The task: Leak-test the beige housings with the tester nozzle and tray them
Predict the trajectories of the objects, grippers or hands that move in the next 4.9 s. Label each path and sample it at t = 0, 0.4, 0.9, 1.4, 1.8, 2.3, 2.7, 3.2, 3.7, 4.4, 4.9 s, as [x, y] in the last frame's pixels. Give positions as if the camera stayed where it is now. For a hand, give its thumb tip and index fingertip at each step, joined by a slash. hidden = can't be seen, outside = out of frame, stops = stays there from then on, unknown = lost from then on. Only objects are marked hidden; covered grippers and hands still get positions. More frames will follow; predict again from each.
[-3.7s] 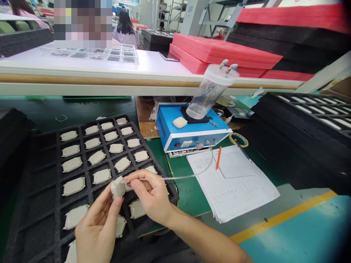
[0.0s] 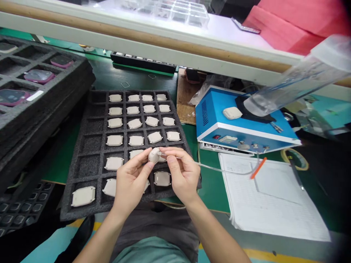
beige housing: [155, 156] [151, 153] [150, 153] [151, 153] [151, 154] [153, 155] [151, 153] [151, 154] [153, 155] [153, 153] [92, 161]
left hand: [157, 161]/[153, 149] [157, 159]/[150, 146] [158, 158]/[149, 146] [158, 160]/[150, 146] [158, 160]/[151, 147] [158, 160]/[152, 148] [158, 159]/[151, 147] [157, 159]/[150, 147] [158, 160]/[152, 148] [158, 159]/[150, 146] [86, 163]/[100, 153]

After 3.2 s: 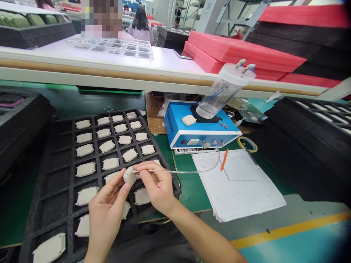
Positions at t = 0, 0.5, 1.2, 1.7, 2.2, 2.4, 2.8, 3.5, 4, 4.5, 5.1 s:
tester nozzle with clear tube: [140, 172] [141, 172] [142, 170] [140, 182] [140, 185] [142, 186] [142, 181] [149, 175] [147, 176] [144, 175] [142, 175]
beige housing: [129, 176] [131, 177] [131, 175] [61, 205] [57, 209] stops
left hand: [132, 182]/[125, 170] [133, 183]/[127, 171] [132, 181]/[125, 169] [50, 210]/[69, 192] outside outside outside [138, 181]/[131, 176] [136, 181]/[127, 174] [129, 182]/[121, 175] [130, 183]/[121, 175]
right hand: [142, 171]/[135, 171] [142, 172]/[135, 173] [141, 171]/[134, 171] [145, 179]/[140, 180] [144, 184]/[142, 181] [143, 182]/[141, 180] [144, 179]/[140, 179] [154, 175]/[149, 174] [153, 177]/[150, 177] [149, 176]/[146, 175] [149, 176]/[144, 175]

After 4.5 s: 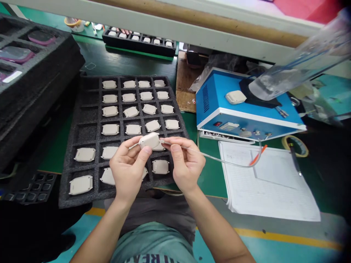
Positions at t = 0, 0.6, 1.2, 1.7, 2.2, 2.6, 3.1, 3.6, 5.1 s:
right hand: [174, 145]/[170, 143] [173, 145]/[168, 143] [173, 143]/[168, 142] [172, 143]/[167, 141] [170, 139]/[165, 137] stops

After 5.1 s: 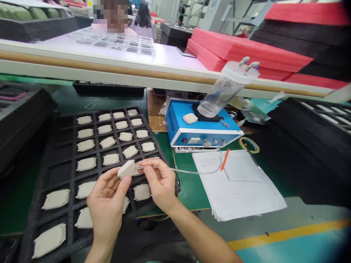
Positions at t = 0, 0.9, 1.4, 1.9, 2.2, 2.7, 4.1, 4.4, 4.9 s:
tester nozzle with clear tube: [143, 167] [145, 180] [142, 177] [143, 173] [153, 170] [144, 172] [145, 170] [145, 169] [145, 167]
beige housing: [127, 169] [67, 178] [63, 174] stops
beige housing: hidden hidden hidden hidden [112, 165] [123, 173] [128, 170] stops
left hand: [131, 175]/[122, 168] [57, 181]/[62, 167] outside outside [99, 163]/[99, 150] [131, 174]/[123, 165] [131, 175]/[122, 171] stops
right hand: [148, 167]/[142, 167] [148, 177]/[146, 176] [146, 175]/[143, 173] [146, 169]/[142, 171] [155, 167]/[150, 168] [148, 173]/[143, 172] [149, 171]/[144, 170] stops

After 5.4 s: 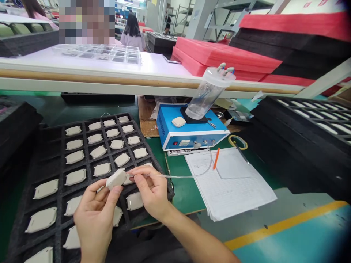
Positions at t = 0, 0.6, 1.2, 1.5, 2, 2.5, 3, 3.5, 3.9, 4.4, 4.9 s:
tester nozzle with clear tube: [135, 175] [136, 174] [128, 171] [128, 174] [129, 172] [138, 172] [141, 169] [137, 166] stops
beige housing: [116, 179] [118, 178] [110, 189] [114, 192] [129, 198] [73, 195] [102, 192] [88, 204] [78, 203] [83, 207] [94, 203]
left hand: [118, 184]/[108, 180] [120, 184]/[109, 179] [114, 191]/[112, 184] [116, 194]/[115, 188] [136, 200]/[131, 203] [93, 187]/[88, 184] [107, 194]/[106, 187] [109, 196]/[107, 193] [102, 191]/[104, 186] [107, 195]/[107, 190] [103, 195]/[104, 192]
right hand: [136, 176]/[130, 176] [136, 175]/[130, 175] [120, 190]/[113, 190] [125, 192]/[116, 194] [137, 193]/[133, 198] [131, 170]/[130, 175] [133, 167]/[132, 173] [120, 193]/[113, 192] [121, 191]/[114, 190] [121, 193]/[114, 196] [135, 189]/[136, 192]

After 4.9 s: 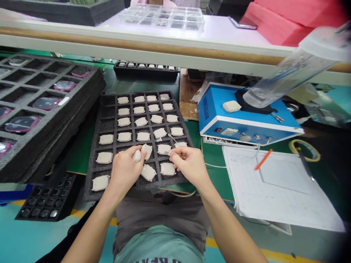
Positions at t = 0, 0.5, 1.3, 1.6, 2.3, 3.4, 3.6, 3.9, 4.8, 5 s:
tester nozzle with clear tube: [172, 137] [172, 137] [172, 137] [172, 137] [184, 140] [168, 149] [168, 149] [168, 149] [165, 146] [165, 145]
beige housing: [137, 156] [144, 156] [152, 157] [148, 154] [141, 153] [155, 147] [155, 147] [155, 147] [155, 144] [154, 144]
small piece of tape: [169, 153] [153, 161] [157, 155] [156, 150] hidden [158, 140] [158, 139] [158, 139] hidden hidden
left hand: [144, 152]/[143, 150] [142, 148]/[149, 148] [151, 153]/[155, 153] [148, 154]/[152, 154] [152, 152]/[144, 147] [158, 152]/[156, 141] [158, 153]/[156, 142] [158, 152]/[156, 141] [158, 150]/[153, 140] [158, 150]/[152, 140]
right hand: [170, 155]/[169, 158] [158, 164]/[155, 168] [154, 163]/[161, 160] [146, 159]/[158, 152] [224, 156]/[220, 157] [170, 148]/[168, 147] [170, 148]/[167, 147] [169, 148]/[167, 147] [170, 143]/[166, 143] [170, 143]/[165, 143]

